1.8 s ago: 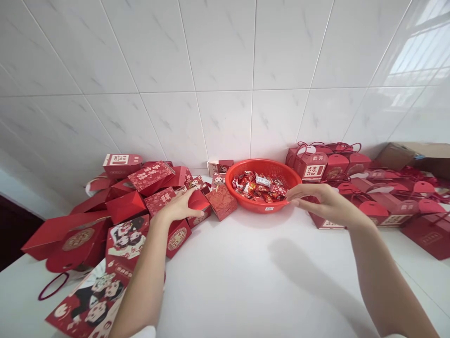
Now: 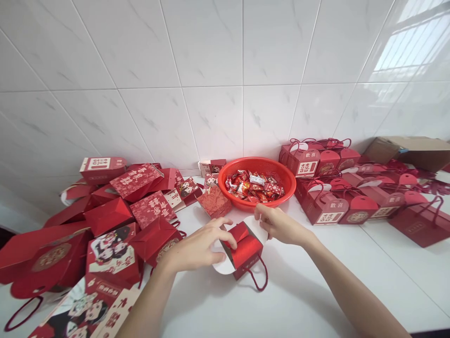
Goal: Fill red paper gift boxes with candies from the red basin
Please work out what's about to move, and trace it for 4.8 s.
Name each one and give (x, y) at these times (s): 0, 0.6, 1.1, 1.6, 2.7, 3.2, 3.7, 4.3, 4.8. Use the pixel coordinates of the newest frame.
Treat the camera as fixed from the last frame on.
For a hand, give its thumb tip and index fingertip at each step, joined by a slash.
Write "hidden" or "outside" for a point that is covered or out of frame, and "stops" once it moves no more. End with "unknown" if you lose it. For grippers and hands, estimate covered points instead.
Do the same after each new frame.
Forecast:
red gift box with cord handles: (243, 250) (241, 248) (245, 246) (251, 236) (247, 236) stops
left hand: (221, 257)/(236, 253) (225, 254)/(240, 216) (236, 259)/(235, 217) (243, 245)/(245, 208) (255, 196)/(260, 183) (258, 196)/(263, 191) (265, 187)/(267, 188) (269, 193)/(275, 189) (270, 166)/(271, 169)
right hand: (265, 224)/(256, 223) (251, 240)/(251, 247) (262, 248)/(261, 234) (272, 239)/(260, 218) (271, 168)/(273, 169) (275, 163)/(276, 166) (277, 162)/(278, 165) stops

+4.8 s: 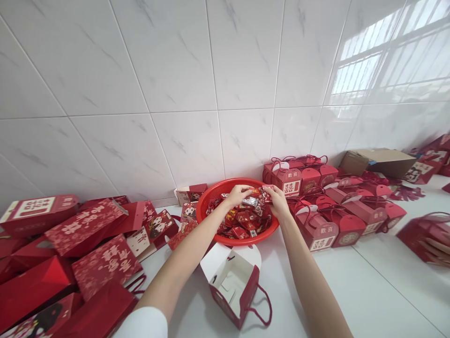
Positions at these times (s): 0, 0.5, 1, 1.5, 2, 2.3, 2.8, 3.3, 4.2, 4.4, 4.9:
red gift box with cord handles: (233, 285) (233, 285) (233, 285) (233, 285) (233, 285) (233, 285) (233, 285) (238, 290) (234, 291) (229, 294) (214, 315)
handful of wrapped candies: (259, 196) (262, 196) (264, 197) (263, 197) (257, 198) (250, 200) (229, 248) (235, 291) hidden hidden hidden
left hand: (254, 190)/(257, 192) (259, 193)/(257, 196) (248, 219)/(252, 215) (249, 206)/(254, 204) (250, 194)/(256, 187) (246, 207)/(254, 191) (217, 261)/(222, 256) (217, 277)/(216, 267) unknown
right hand: (262, 186)/(265, 187) (261, 187)/(264, 186) (260, 186)/(264, 187) (261, 185)/(263, 186) (260, 185)/(262, 187) (251, 193)/(251, 194) (228, 245)/(237, 247) (230, 254)/(231, 252) (246, 277)/(244, 253) (238, 278)/(236, 248) (217, 337)/(215, 314)

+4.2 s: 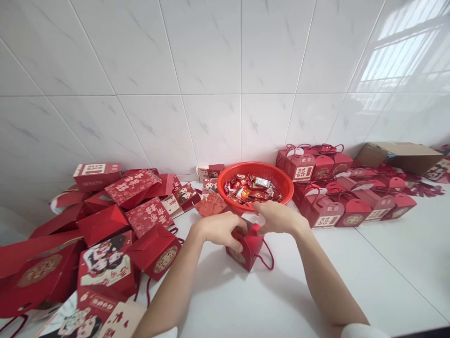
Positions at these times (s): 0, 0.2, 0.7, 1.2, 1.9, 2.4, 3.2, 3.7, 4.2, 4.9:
red gift box with cord handles: (245, 246) (242, 247) (230, 259) (234, 260) (246, 250) (255, 241) (358, 241) (435, 235) (420, 230) (424, 225)
right hand: (258, 233)/(257, 217) (252, 234)/(250, 213) (236, 264)/(235, 251) (248, 252)/(250, 241) (268, 240)/(273, 232) (264, 222)/(265, 209) (373, 216)/(374, 212) (440, 202)/(443, 204) (418, 223)/(422, 212) (399, 193)/(421, 188)

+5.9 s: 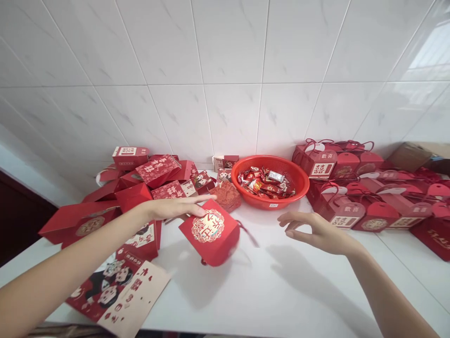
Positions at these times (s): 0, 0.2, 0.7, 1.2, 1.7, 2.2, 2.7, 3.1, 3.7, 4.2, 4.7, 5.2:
red gift box with cord handles: (229, 228) (238, 229) (268, 238) (264, 246) (257, 236) (268, 236) (268, 237) (268, 235) (267, 233) (267, 239) (266, 230) (261, 230)
right hand: (287, 231)/(280, 225) (280, 228)/(268, 220) (279, 222)/(274, 218) (275, 219)/(272, 212) (288, 229)/(276, 210) (294, 224)/(291, 218) (283, 218)/(280, 218) (279, 221)/(281, 223) (279, 251)/(276, 250) (281, 259)/(274, 226) (284, 225)/(278, 208) (255, 182)/(256, 182)

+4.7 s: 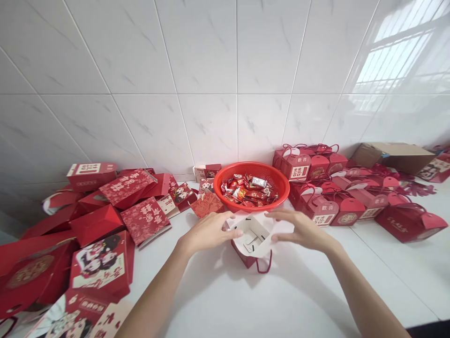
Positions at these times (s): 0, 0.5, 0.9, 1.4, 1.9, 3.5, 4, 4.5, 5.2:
handful of wrapped candies: hidden (249, 194) (258, 186) (269, 183) (269, 184) (270, 183) (270, 184) (268, 184) (257, 188)
left hand: (243, 230)/(237, 226) (238, 211)/(238, 211) (244, 197)/(250, 194) (250, 183)/(253, 185) (242, 180)/(248, 179) (255, 209)/(260, 204) (257, 200)/(258, 195) (247, 181)/(249, 175) (251, 177)/(249, 174)
right hand: (269, 234)/(263, 216) (239, 191)/(240, 190) (259, 181)/(257, 181) (268, 174)/(268, 175) (269, 172)/(270, 173) (270, 173)/(272, 173) (270, 173)/(273, 174) (268, 174)/(271, 174) (262, 176)/(263, 175)

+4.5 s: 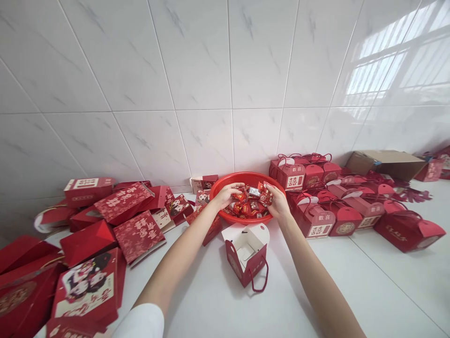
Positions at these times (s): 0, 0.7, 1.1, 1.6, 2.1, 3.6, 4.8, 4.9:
handful of wrapped candies: (264, 195) (253, 199) (249, 199) (252, 199) (254, 199) (254, 198) (274, 191) (274, 191)
left hand: (244, 193)/(246, 186) (247, 188)/(246, 185) (248, 188)/(244, 183) (242, 185)/(240, 185) (249, 189)/(249, 192) (249, 197)/(247, 192) (236, 186)/(235, 183) (237, 187)/(237, 184)
right hand: (264, 185)/(267, 184) (258, 187)/(259, 186) (254, 190)/(256, 188) (257, 188)/(259, 187) (256, 189)/(258, 187) (256, 191)/(259, 188) (270, 183)/(273, 180) (270, 183)/(273, 180)

